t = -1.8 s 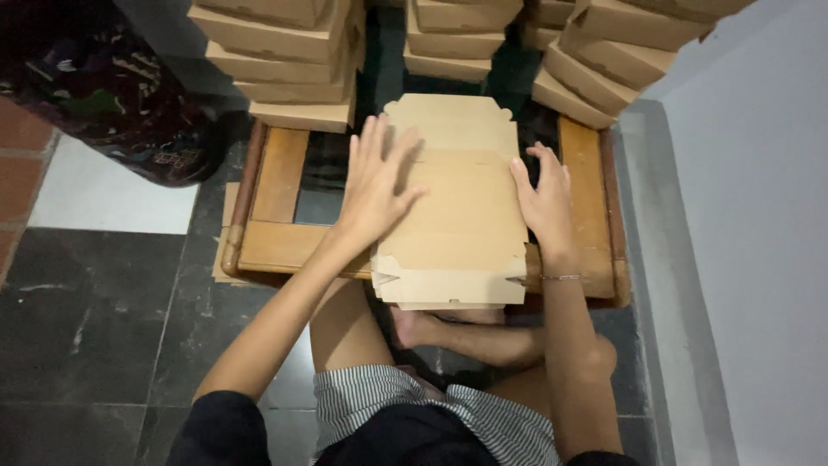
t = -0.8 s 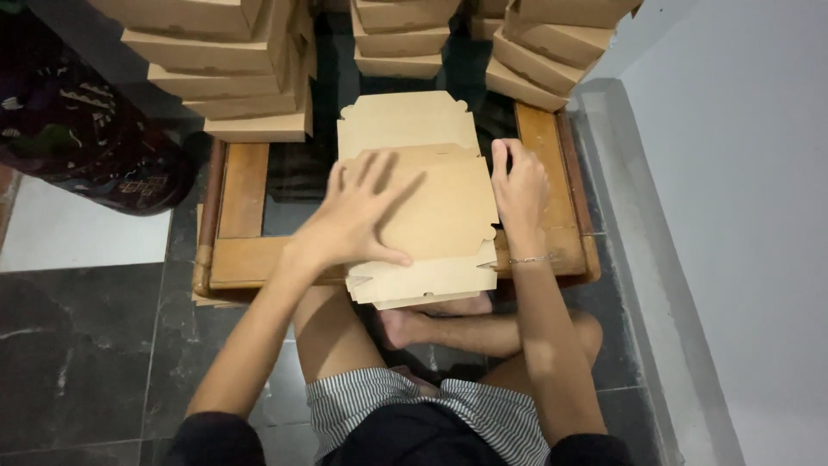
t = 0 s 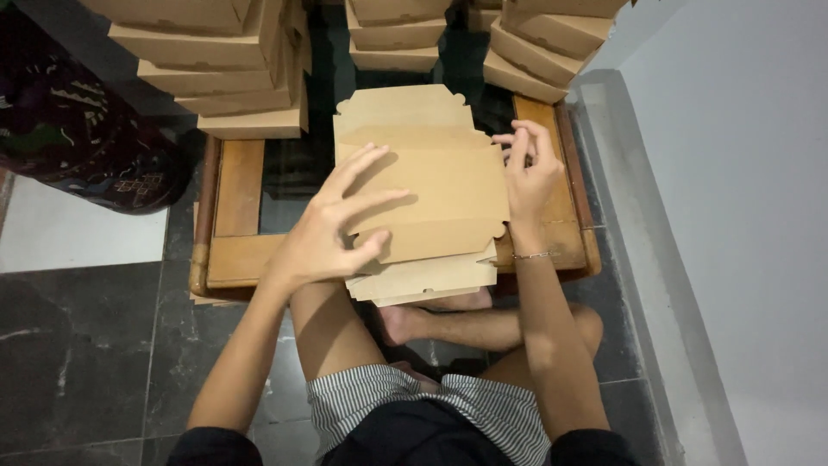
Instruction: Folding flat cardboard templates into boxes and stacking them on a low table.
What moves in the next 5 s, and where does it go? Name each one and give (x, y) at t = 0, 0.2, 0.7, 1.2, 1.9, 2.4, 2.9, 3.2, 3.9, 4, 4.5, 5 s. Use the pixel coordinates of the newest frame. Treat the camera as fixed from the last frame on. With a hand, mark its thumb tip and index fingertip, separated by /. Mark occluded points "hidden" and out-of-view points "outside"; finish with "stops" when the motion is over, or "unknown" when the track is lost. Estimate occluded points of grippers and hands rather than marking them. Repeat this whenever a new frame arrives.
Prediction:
flat brown cardboard box template: (424, 197) (431, 196) (441, 139) (410, 106) (413, 173) (421, 202) (415, 198) (417, 199) (415, 181) (424, 186) (422, 194) (421, 194)
left hand: (388, 235)/(409, 196) (374, 239)/(387, 184) (346, 176)/(332, 103) (356, 190)/(340, 144) (362, 155)/(320, 100) (417, 154)/(373, 99) (418, 157)/(393, 92) (414, 155)/(396, 88) (397, 100)/(404, 83) (389, 107)/(398, 91) (398, 105)/(408, 97) (406, 112)/(417, 94)
right hand: (523, 130)/(512, 124) (535, 131)/(515, 124) (528, 158)/(509, 119) (477, 147)/(485, 137) (459, 92)/(476, 42) (413, 171)/(423, 136) (396, 182)/(410, 136) (395, 176)/(409, 136) (404, 136)/(408, 109) (410, 142)/(408, 114) (411, 148)/(414, 113) (407, 148)/(414, 117)

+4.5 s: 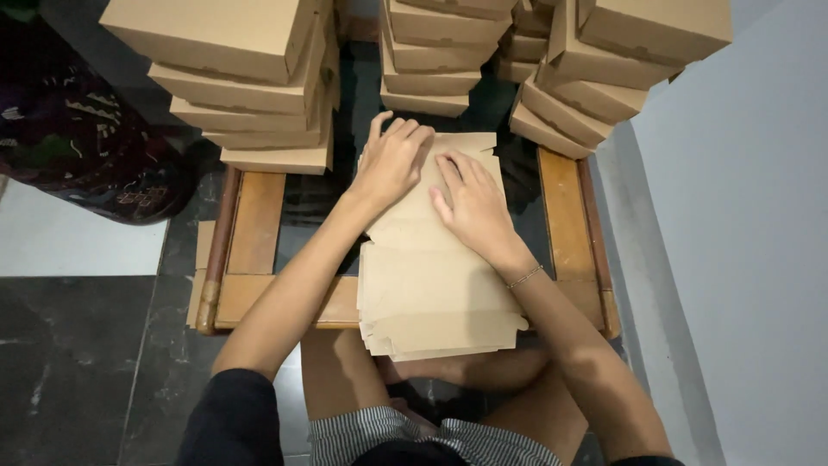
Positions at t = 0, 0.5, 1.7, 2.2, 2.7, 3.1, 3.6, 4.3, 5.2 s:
left hand: (422, 146)/(431, 139) (429, 155)/(442, 138) (438, 167)/(457, 151) (437, 169)/(443, 152) (430, 171)/(430, 145) (431, 185)/(429, 144) (435, 194)/(427, 148) (445, 206)/(441, 159) (451, 214)/(443, 167)
right hand: (431, 191)/(437, 157) (428, 191)/(437, 159) (434, 187)/(457, 154) (448, 177)/(461, 148) (445, 175)/(456, 149) (444, 176)/(452, 148) (441, 175)/(448, 148) (453, 177)/(451, 163) (458, 159)/(466, 147)

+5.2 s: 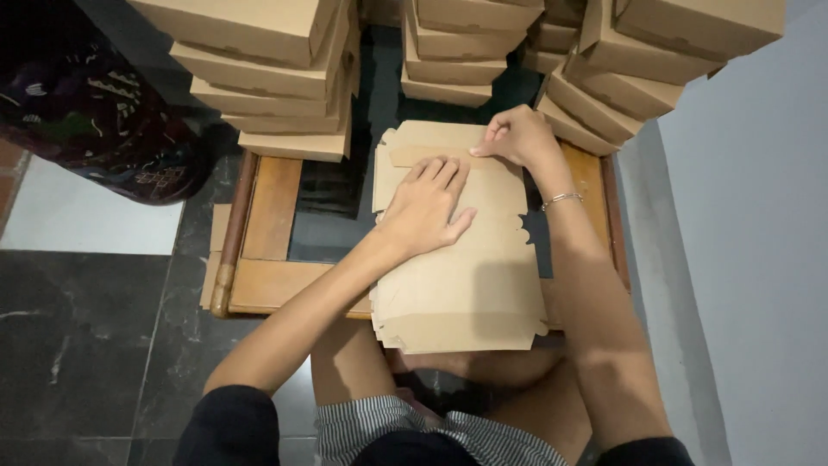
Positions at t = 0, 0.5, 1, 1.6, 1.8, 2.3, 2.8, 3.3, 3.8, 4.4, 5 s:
left hand: (472, 214)/(466, 165) (471, 216)/(463, 165) (470, 215)/(452, 179) (470, 205)/(454, 164) (473, 210)/(460, 165) (475, 209)/(462, 165) (473, 172)/(460, 162) (501, 144)/(482, 119) (503, 148)/(488, 124) (498, 157)/(489, 125) (490, 155)/(481, 124)
right hand: (480, 156)/(488, 144) (460, 156)/(472, 149) (409, 151)/(423, 142) (417, 153)/(450, 141) (441, 153)/(468, 142) (486, 155)/(516, 144) (493, 165)/(520, 156) (497, 154)/(517, 150) (507, 157)/(513, 148) stops

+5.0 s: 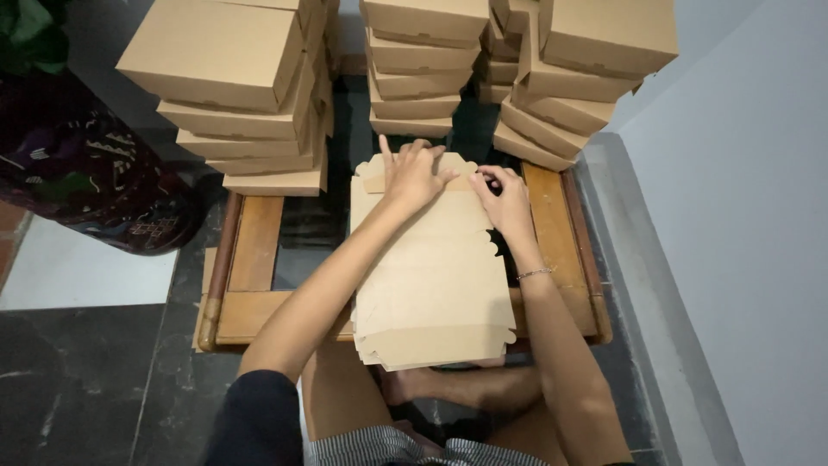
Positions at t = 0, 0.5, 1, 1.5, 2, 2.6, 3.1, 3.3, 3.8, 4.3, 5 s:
left hand: (453, 176)/(444, 151) (414, 173)/(405, 149) (395, 176)/(390, 150) (379, 169)/(389, 146) (396, 177)/(393, 152) (444, 174)/(439, 150) (469, 175)/(466, 148) (468, 173)/(460, 145) (419, 173)/(410, 144) (388, 173)/(379, 144) (416, 197)/(398, 161)

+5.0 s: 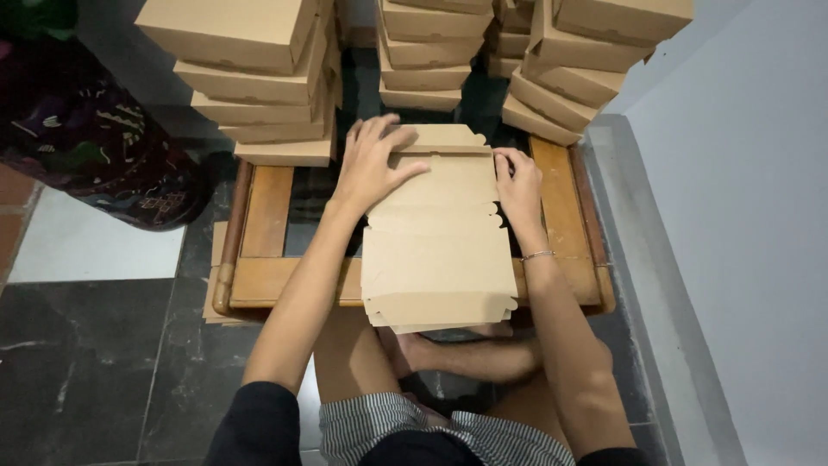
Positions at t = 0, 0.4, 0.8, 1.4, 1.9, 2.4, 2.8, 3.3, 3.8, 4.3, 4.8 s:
flat brown cardboard box template: (435, 227) (438, 224) (471, 187) (477, 177) (476, 168) (483, 178) (484, 181) (485, 192) (489, 199) stops
left hand: (431, 170)/(414, 135) (407, 139)/(409, 141) (385, 123)/(393, 124) (385, 133)/(392, 133) (410, 208)/(397, 176) (386, 216)/(393, 205) (397, 225)/(394, 219) (400, 242)/(400, 234) (398, 255)/(395, 243) (396, 242)/(395, 242) (399, 237)/(400, 219)
right hand: (500, 157)/(491, 153) (502, 155)/(493, 153) (520, 152)/(508, 150) (662, 148)/(646, 140) (380, 175)/(382, 143) (409, 226)/(411, 183) (407, 240)/(410, 199) (407, 259)/(410, 222) (406, 263)/(412, 247) (411, 244)/(416, 247) (412, 242)/(414, 234)

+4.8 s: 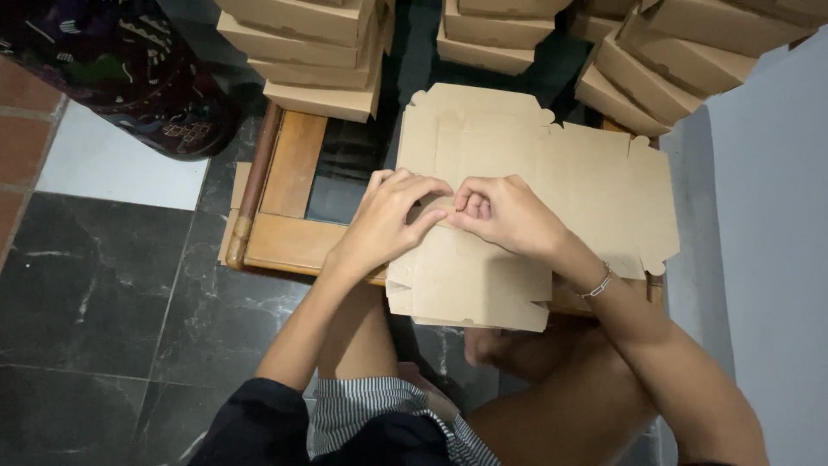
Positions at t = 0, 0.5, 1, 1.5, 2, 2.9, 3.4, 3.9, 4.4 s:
flat brown cardboard box template: (556, 194) (556, 192) (555, 189) (547, 189) (545, 208) (552, 215) (542, 213) (555, 201) (548, 189)
left hand: (447, 216)/(449, 196) (441, 209)/(452, 182) (436, 206)/(453, 180) (424, 199)/(452, 180) (421, 198)/(455, 182) (411, 205)/(456, 182) (408, 206)/(452, 182) (460, 241)/(456, 211) (440, 212)/(442, 205)
right hand: (459, 223)/(462, 215) (460, 224)/(458, 213) (468, 247)/(447, 231) (459, 244)/(438, 208) (447, 252)/(425, 208) (443, 258)/(442, 218) (448, 258)/(444, 222) (489, 225)/(485, 178) (473, 273)/(476, 193)

